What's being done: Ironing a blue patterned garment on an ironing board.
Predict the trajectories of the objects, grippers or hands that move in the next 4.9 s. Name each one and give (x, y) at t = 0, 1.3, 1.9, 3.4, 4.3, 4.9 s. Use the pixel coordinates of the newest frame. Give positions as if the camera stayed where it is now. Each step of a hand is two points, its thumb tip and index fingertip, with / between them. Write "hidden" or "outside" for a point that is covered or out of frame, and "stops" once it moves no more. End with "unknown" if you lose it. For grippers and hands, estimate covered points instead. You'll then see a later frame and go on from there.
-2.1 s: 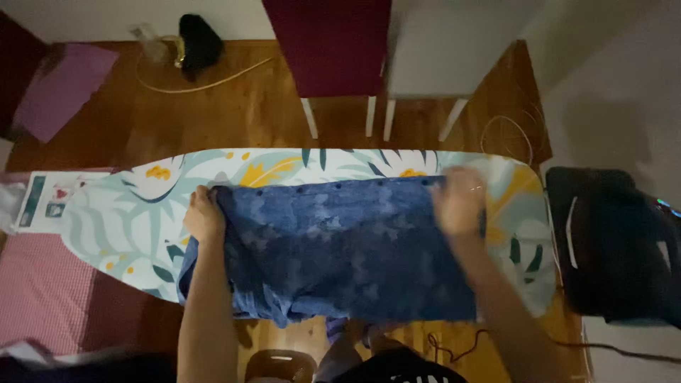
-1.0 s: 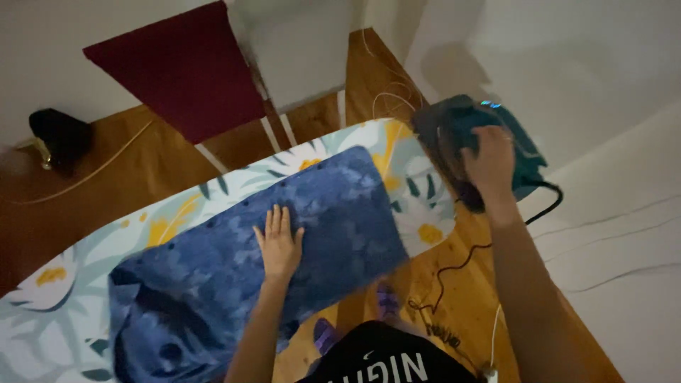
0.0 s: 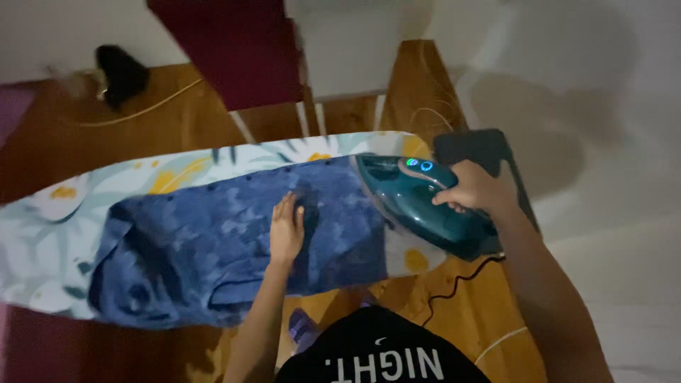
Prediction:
teal steam iron: (428, 205) (344, 221) (335, 222) (333, 216) (318, 214) (328, 216)
left hand: (303, 208)/(296, 195) (260, 227)/(251, 209) (257, 227)/(248, 212) (254, 228)/(246, 214) (250, 230)/(239, 215) (247, 231)/(235, 216)
right hand: (436, 200)/(445, 195) (354, 222)/(352, 188) (344, 213)/(325, 192) (351, 208)/(331, 180) (329, 206)/(306, 186) (343, 206)/(322, 181)

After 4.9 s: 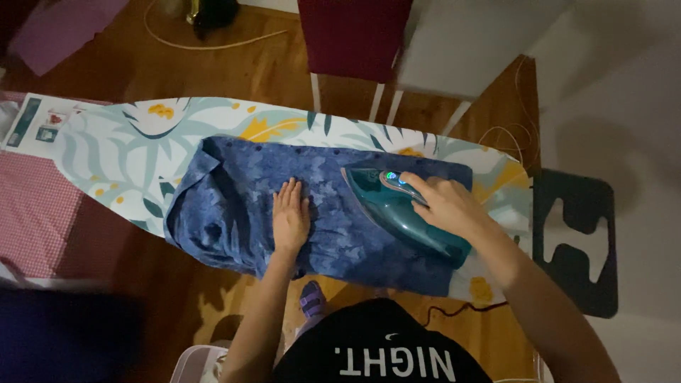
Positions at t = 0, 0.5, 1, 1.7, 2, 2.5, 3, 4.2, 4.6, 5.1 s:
teal steam iron: (408, 212) (390, 218) (386, 226) (395, 243) (366, 237) (371, 242) (319, 233) (292, 217) (269, 203) (258, 194)
blue patterned shirt: (317, 215) (317, 215) (305, 222) (308, 221) (305, 222) (303, 221) (303, 222) (315, 214) (322, 216) (319, 211)
left hand: (304, 199)/(297, 182) (289, 203)/(283, 185) (320, 262)/(325, 248) (306, 261)/(305, 253) (255, 231)/(246, 217) (241, 223)/(243, 218) (238, 221)/(232, 217) (209, 173)/(188, 170) (201, 171)/(190, 169) (203, 162)/(193, 159)
right hand: (414, 205)/(402, 173) (396, 211)/(377, 182) (398, 221)/(378, 195) (409, 241)/(386, 214) (378, 236)/(356, 210) (385, 238)/(365, 215) (326, 229)/(303, 209) (301, 213)/(280, 190) (273, 194)/(249, 173) (258, 186)/(236, 162)

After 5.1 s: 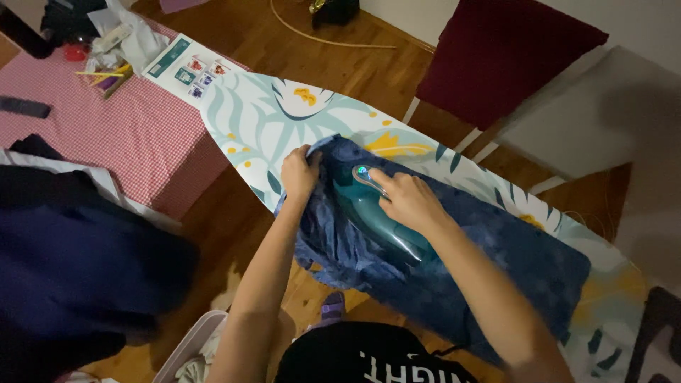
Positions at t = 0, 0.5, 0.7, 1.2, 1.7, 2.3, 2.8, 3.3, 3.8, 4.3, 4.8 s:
teal steam iron: (381, 210) (388, 206) (379, 198) (380, 202) (400, 219) (405, 217) (435, 248) (436, 238) (472, 256) (480, 255) (541, 317)
blue patterned shirt: (420, 243) (422, 241) (419, 239) (418, 238) (413, 236) (407, 237) stops
left hand: (320, 154)/(310, 148) (323, 149)/(317, 145) (319, 152)/(315, 149) (313, 148)/(311, 146) (317, 150)/(309, 143) (344, 199)/(343, 180) (350, 199)/(338, 179) (366, 206)/(350, 183) stops
right hand: (382, 201)/(371, 172) (393, 201)/(388, 170) (380, 187)/(374, 159) (381, 189)/(376, 158) (403, 207)/(402, 178) (408, 206)/(407, 175) (441, 242)/(442, 211) (442, 227)/(440, 196) (475, 245)/(482, 225) (477, 246)/(501, 216) (558, 324)/(557, 318)

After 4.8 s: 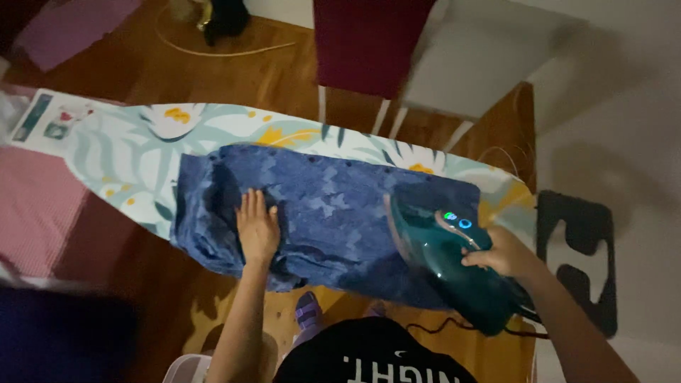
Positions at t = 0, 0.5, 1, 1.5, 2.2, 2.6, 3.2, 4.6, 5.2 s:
teal steam iron: (452, 261) (470, 248) (440, 235) (416, 214) (424, 227) (422, 224) (452, 224) (455, 254) (390, 250)
left hand: (274, 207)/(258, 191) (388, 256)/(386, 234) (384, 285)/(382, 262) (381, 289)/(379, 269) (376, 287)/(377, 270) (378, 286)/(377, 270) (383, 282)/(379, 267) (377, 282)/(369, 274) (349, 298)/(357, 282)
right hand: (465, 262)/(466, 257) (485, 251)/(487, 244) (448, 234)/(450, 223) (422, 211)/(429, 196) (433, 222)/(442, 212) (429, 219)/(438, 213) (459, 216)/(469, 208) (468, 255)/(468, 242) (398, 246)/(399, 227)

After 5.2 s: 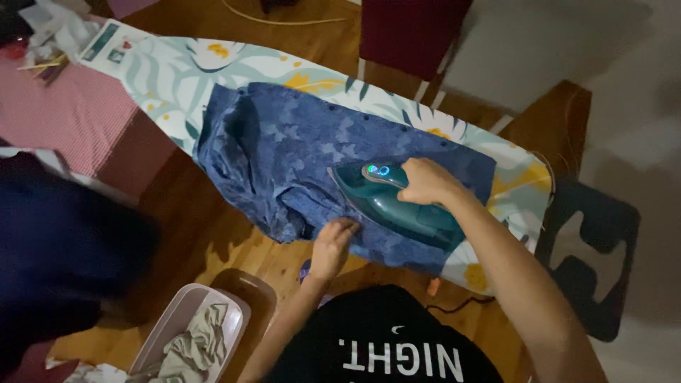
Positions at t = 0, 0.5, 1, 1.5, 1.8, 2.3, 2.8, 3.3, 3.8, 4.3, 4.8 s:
teal steam iron: (394, 201) (392, 205) (384, 199) (363, 197) (352, 193) (363, 194) (363, 199) (322, 181) (320, 173) (314, 171) (298, 152)
blue patterned shirt: (335, 176) (331, 177) (329, 176) (332, 179) (334, 179) (329, 178) (335, 175) (337, 176) (340, 174) (349, 179) (347, 172)
left hand: (346, 240)/(357, 225) (305, 221)/(311, 213) (287, 208)/(280, 198) (277, 209)/(283, 202) (274, 213)/(278, 205) (263, 198)/(260, 189) (235, 147)/(233, 147) (235, 151)/(233, 152) (237, 126)/(207, 106) (242, 123)/(233, 118) (224, 102)/(221, 102)
right hand: (402, 197)/(407, 181) (401, 200)/(403, 186) (396, 197)/(395, 184) (379, 195)/(379, 186) (365, 192)/(362, 181) (376, 194)/(379, 179) (379, 202)/(381, 193) (330, 181)/(337, 171) (327, 173)/(332, 162) (319, 169)/(327, 157) (300, 147)/(309, 137)

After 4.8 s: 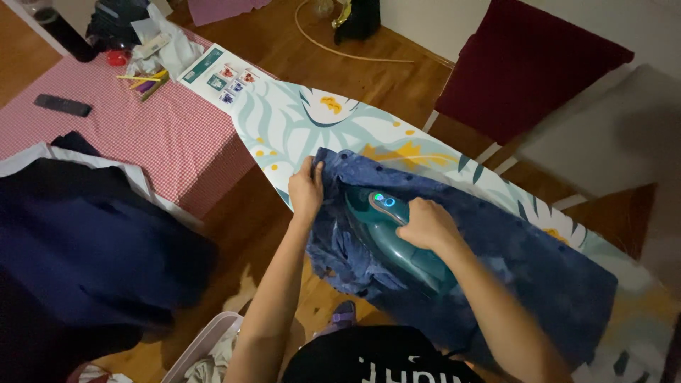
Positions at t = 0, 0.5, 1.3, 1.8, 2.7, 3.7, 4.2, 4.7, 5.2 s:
teal steam iron: (397, 234) (390, 217) (395, 209) (431, 247) (542, 318) (548, 309) (547, 303) (581, 339) (578, 366)
blue patterned shirt: (442, 257) (443, 255) (433, 248) (421, 249) stops
left hand: (320, 163)/(316, 161) (329, 158)/(326, 156) (342, 153)/(342, 146) (367, 197)/(372, 184) (410, 230)/(392, 196) (441, 275)/(426, 245) (441, 277)/(432, 251) (451, 292)/(441, 259) (453, 298)/(441, 260)
right hand: (402, 231)/(410, 217) (393, 208)/(404, 196) (399, 201)/(411, 190) (442, 251)/(452, 242) (557, 322)/(582, 292) (551, 299)/(553, 265) (547, 285)/(552, 251) (586, 321)/(608, 293) (590, 349)/(627, 326)

